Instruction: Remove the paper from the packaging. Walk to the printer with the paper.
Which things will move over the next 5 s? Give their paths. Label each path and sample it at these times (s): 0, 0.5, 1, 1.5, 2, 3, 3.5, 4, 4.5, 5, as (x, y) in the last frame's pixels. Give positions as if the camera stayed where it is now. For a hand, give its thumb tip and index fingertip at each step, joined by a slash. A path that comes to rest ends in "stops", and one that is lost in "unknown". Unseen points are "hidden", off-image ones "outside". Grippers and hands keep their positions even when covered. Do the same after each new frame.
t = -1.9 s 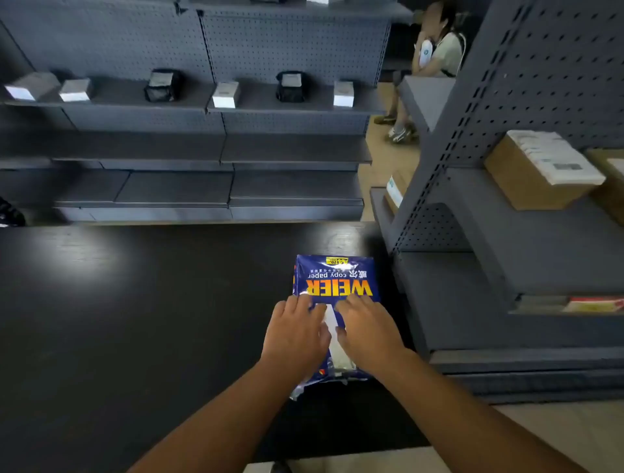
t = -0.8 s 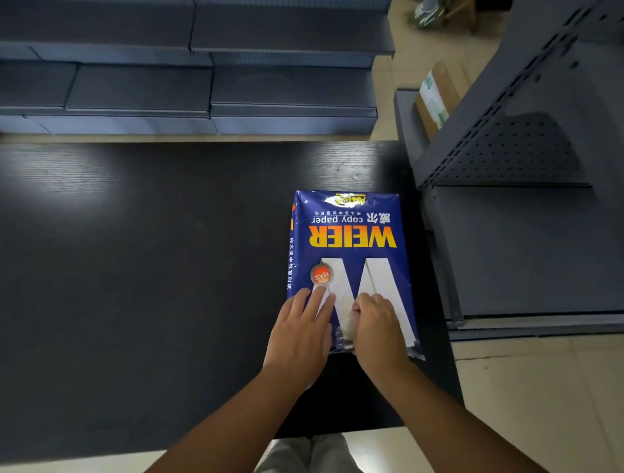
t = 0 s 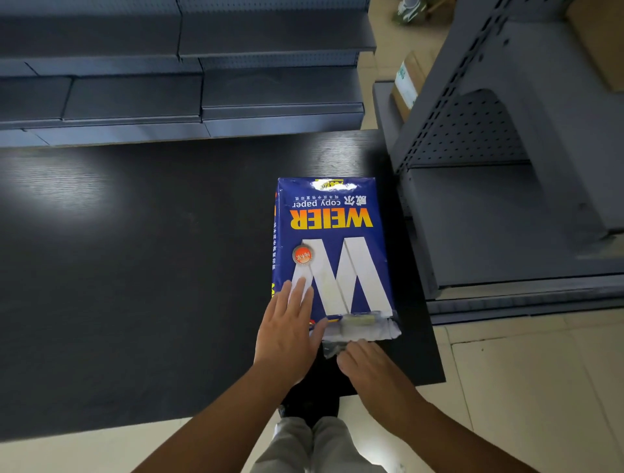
stack of white paper: hidden hidden hidden hidden (342, 346) (343, 443) outside outside outside outside
left hand: (330, 320)/(311, 283) (329, 340)/(309, 292) (329, 342)/(308, 297) (332, 345)/(308, 299) (311, 350)/(282, 322) (285, 445)/(285, 404) outside outside unknown
right hand: (351, 382)/(344, 368) (383, 325)/(389, 315) (388, 318)/(390, 320) (383, 314)/(382, 316) (389, 356)/(388, 360) (403, 464)/(405, 425) outside outside outside outside

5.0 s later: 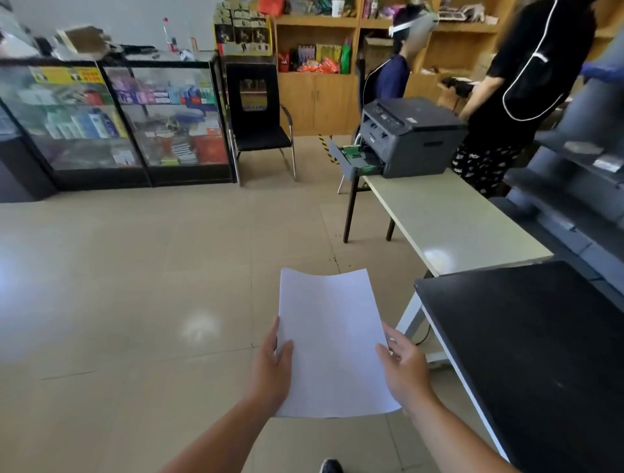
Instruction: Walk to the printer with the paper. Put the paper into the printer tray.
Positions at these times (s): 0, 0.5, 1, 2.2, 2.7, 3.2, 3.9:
stack of white paper: (331, 344) (318, 245) (286, 186) (329, 126) (334, 133) (341, 138) (348, 149)
left hand: (290, 343)/(282, 313) (287, 247)/(277, 230) (261, 187)/(255, 178) (314, 123)/(315, 116) (325, 130)/(330, 125) (335, 136)/(343, 132) (342, 146)/(348, 146)
right hand: (382, 348)/(378, 326) (353, 246)/(352, 232) (313, 188)/(313, 178) (347, 134)/(348, 126) (344, 142)/(350, 137) (348, 149)/(354, 143) (353, 156)/(362, 158)

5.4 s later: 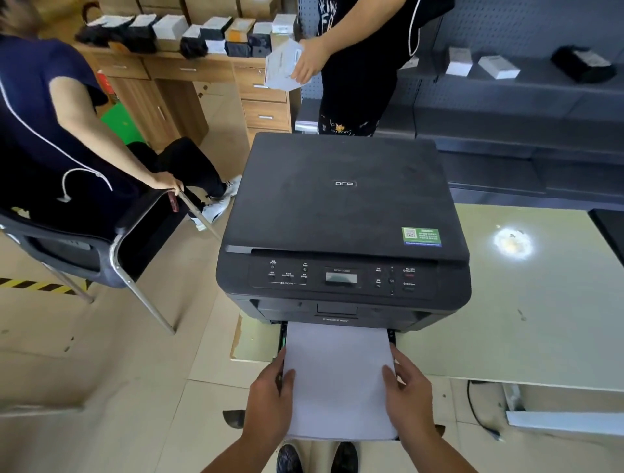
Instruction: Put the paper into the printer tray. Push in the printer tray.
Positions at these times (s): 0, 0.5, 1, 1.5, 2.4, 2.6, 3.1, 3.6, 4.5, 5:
stack of white paper: (338, 380) (340, 371) (333, 360) (335, 361) (336, 362) (336, 362) (336, 362) (336, 362) hidden hidden
dark printer paper tray with green guides: (336, 382) (336, 382) (336, 382) (336, 382) (336, 382) (336, 382) (336, 382) (334, 388) (331, 335) (334, 325)
left hand: (291, 369)/(285, 346) (287, 381)/(290, 368) (283, 383)/(287, 386) (294, 365)/(292, 353) (291, 371)/(282, 351) (287, 370)/(288, 360) (293, 369)/(291, 355) (324, 432)/(312, 439) (316, 390)/(304, 342) (325, 378)/(312, 330)
right hand: (388, 369)/(386, 345) (387, 356)/(386, 337) (380, 341)/(380, 333) (392, 376)/(392, 379) (394, 378)/(389, 385) (393, 380)/(389, 386) (393, 377)/(388, 384) (340, 446)/(358, 460) (333, 391)/(339, 334) (338, 373)/(339, 324)

